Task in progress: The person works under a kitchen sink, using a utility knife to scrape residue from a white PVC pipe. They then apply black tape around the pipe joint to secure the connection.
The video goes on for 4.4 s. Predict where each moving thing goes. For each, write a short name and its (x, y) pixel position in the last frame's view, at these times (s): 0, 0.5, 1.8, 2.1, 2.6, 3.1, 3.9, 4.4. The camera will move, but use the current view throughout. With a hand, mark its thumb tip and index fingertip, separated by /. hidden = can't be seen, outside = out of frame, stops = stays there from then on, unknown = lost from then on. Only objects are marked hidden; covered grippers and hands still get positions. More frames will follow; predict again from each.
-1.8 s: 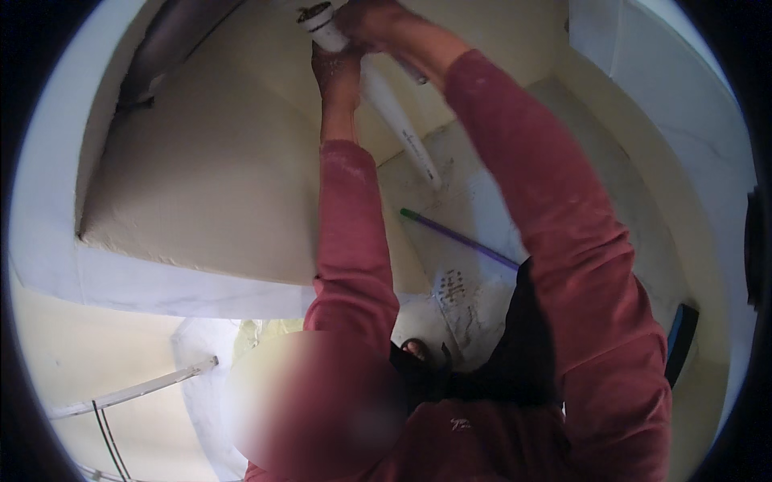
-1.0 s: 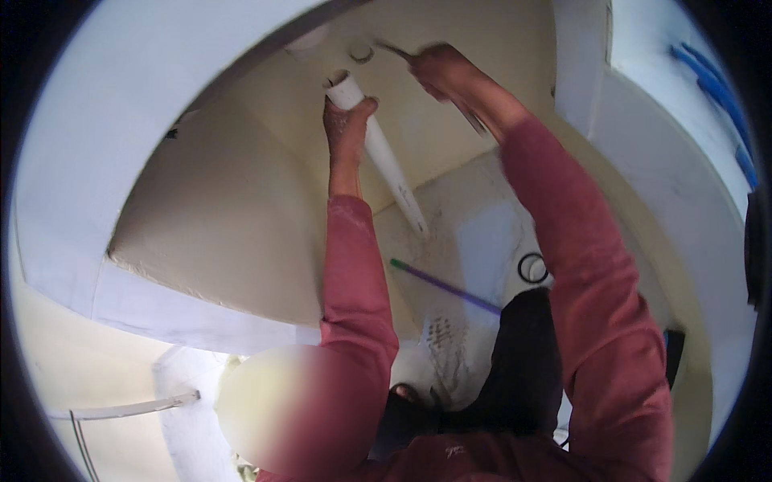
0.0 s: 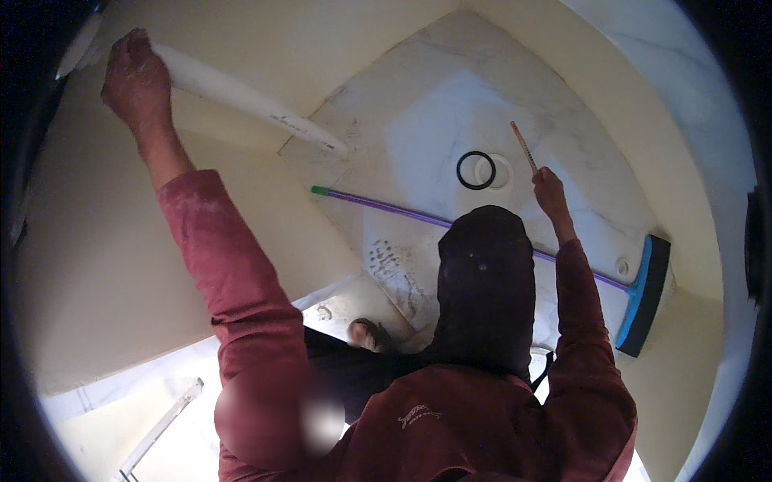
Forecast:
thin hacksaw blade: (530, 158) (528, 174) (521, 173) stops
left hand: (143, 37)/(143, 31) (169, 70)/(175, 63) (111, 24)/(102, 39) (123, 27)/(111, 45) (112, 32)/(111, 33) (140, 37)/(131, 40) unknown
right hand: (535, 170)/(538, 177) (535, 194)/(542, 186) (457, 166)/(455, 162) (454, 165)/(453, 161) (449, 152)/(446, 147) (174, 97)/(174, 80) unknown

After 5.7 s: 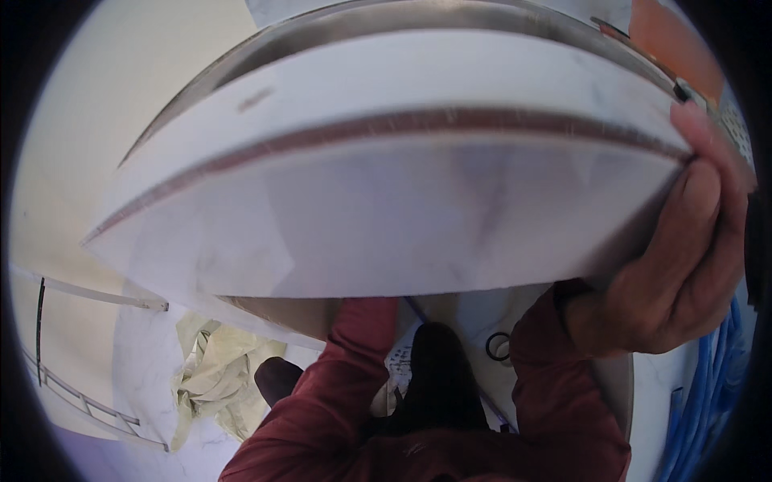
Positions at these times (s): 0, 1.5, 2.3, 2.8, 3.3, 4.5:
black rubber gasket ring: (498, 346) (497, 351) (492, 362) (483, 311) (434, 264) (421, 237)
white plastic lock nut: (495, 365) (495, 365) (488, 369) (471, 364) (425, 272) (422, 266)
left hand: (384, 177)/(402, 163) (418, 296)/(420, 289) (483, 363)/(480, 353) (466, 311)/(466, 296) (411, 251)/(409, 228) (399, 230)/(405, 224)
right hand: (716, 172)/(702, 111) (510, 349)/(513, 349) (500, 367)/(509, 366) (504, 300)/(503, 296) (477, 228)/(476, 221) (445, 223)/(443, 190)

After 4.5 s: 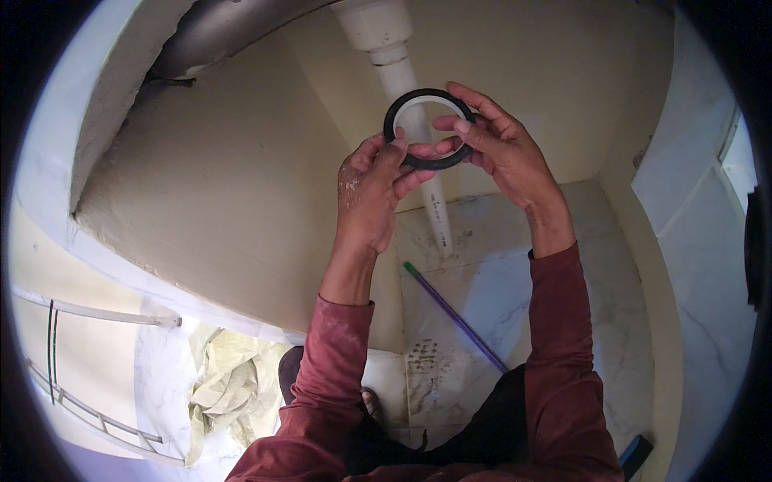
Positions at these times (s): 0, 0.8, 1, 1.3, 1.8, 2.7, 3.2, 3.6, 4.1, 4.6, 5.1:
black rubber gasket ring: (429, 129) (449, 107) (465, 105) (463, 105) (447, 98) (400, 51) (399, 49) (383, 46) (373, 26) (373, 21) hidden
white plastic lock nut: (431, 131) (450, 107) (465, 104) (463, 104) (448, 97) (400, 54) (398, 53) (384, 54) (374, 35) (373, 29) (365, 26)
left hand: (399, 137)/(408, 136) (373, 84)/(369, 86) (373, 39)/(341, 38) (391, 33)/(375, 24) (398, 14)/(373, 10) (394, 13)/(373, 9) (395, 29)/(377, 23) (356, 66)/(350, 55) (380, 40)/(329, 27) (394, 36)/(368, 27) (394, 38)/(367, 18)
right hand: (462, 121)/(452, 94) (503, 102)/(482, 108) (516, 101)/(496, 104) (513, 101)/(494, 105) (498, 92)/(479, 101) (431, 35)/(421, 46) (429, 28)/(421, 41) (426, 18)/(417, 30) outside/(412, 17) outside/(408, 8) outside

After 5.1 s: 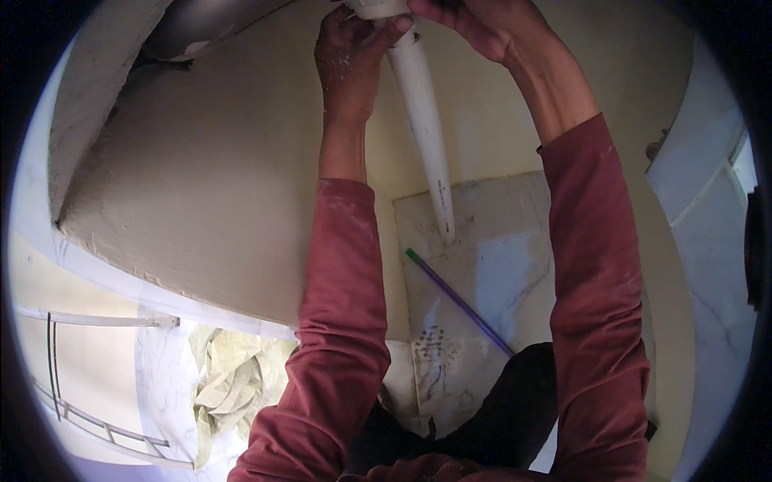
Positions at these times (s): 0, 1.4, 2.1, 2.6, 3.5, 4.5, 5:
white plastic lock nut: (379, 7) outside outside stops
white sink drain body: (388, 19) (391, 16) (374, 11) stops
left hand: (410, 20)/(378, 1) (366, 15)/(356, 1) (406, 15)/outside (407, 12)/(379, 8) (400, 13)/(376, 7) (410, 16)/(379, 8) (414, 14)/(378, 7)
right hand: outside outside outside outside (363, 5)/outside outside outside

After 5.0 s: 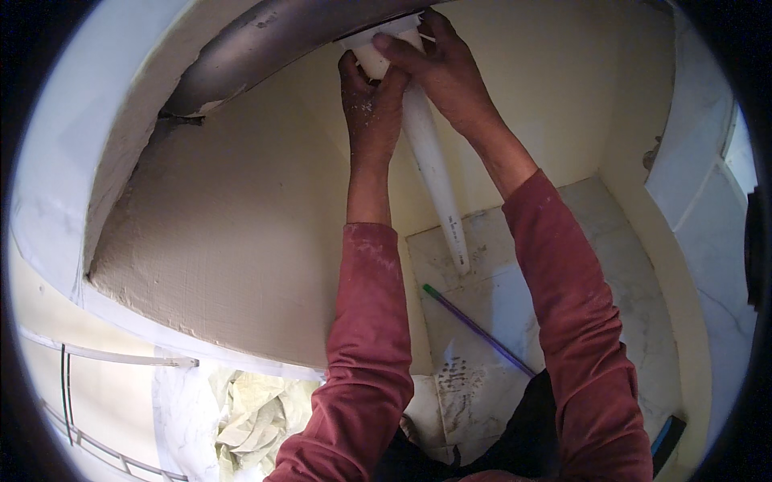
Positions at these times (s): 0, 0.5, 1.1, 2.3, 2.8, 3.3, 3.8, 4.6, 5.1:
white sink drain body: (376, 59) (373, 58) (379, 54) (373, 53) (369, 55) (369, 56) (371, 56) (374, 52) (386, 45)
left hand: (412, 54)/(376, 48) (406, 57)/(376, 49) (411, 53)/(376, 46) (399, 52)/(374, 44) (401, 56)/(370, 50) (405, 55)/(381, 43) (400, 58)/(378, 50) (404, 56)/(379, 44) (391, 56)/(372, 43)
right hand: (386, 40)/(417, 14) (377, 36)/(419, 7) (403, 28)/(389, 34) (403, 23)/(425, 15) (379, 41)/(409, 18) (375, 36)/(419, 6) (371, 36)/(405, 15) (383, 37)/(397, 21) (364, 38)/(414, 5)

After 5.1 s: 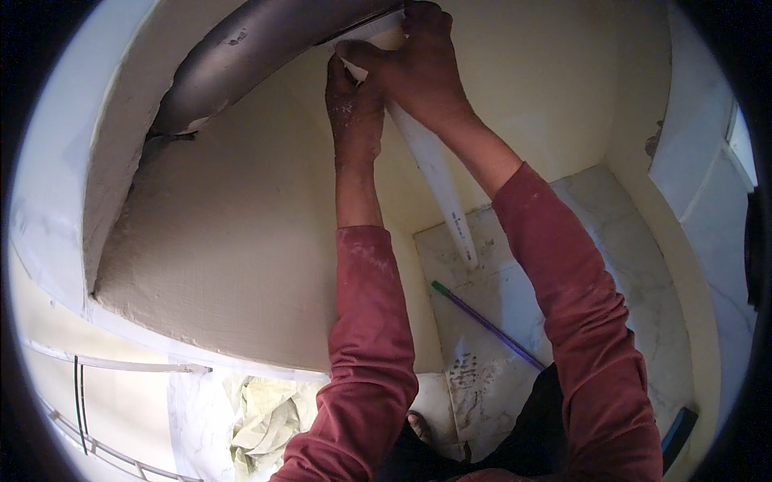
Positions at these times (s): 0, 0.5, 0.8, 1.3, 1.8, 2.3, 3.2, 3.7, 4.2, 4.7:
white sink drain body: (376, 46) (368, 54) (374, 48) (376, 46) (381, 45) (380, 43) (382, 44) (381, 50) (388, 55) (359, 55)
left hand: (381, 57)/(363, 45) (396, 57)/(371, 44) (393, 57)/(370, 45) (395, 55)/(371, 44) (398, 58)/(374, 43) (395, 56)/(375, 42) (369, 35)/(346, 26) (366, 31)/(341, 24) (385, 28)/(354, 20) (405, 54)/(381, 37)
right hand: (351, 42)/(400, 4) (378, 32)/(392, 17) (400, 1)/(433, 3) (449, 19)/(455, 21) (464, 20)/(466, 14) (464, 26)/(473, 17) (355, 75)/(385, 38) (349, 81)/(394, 38) (352, 86)/(392, 37) (371, 40)/(390, 27)

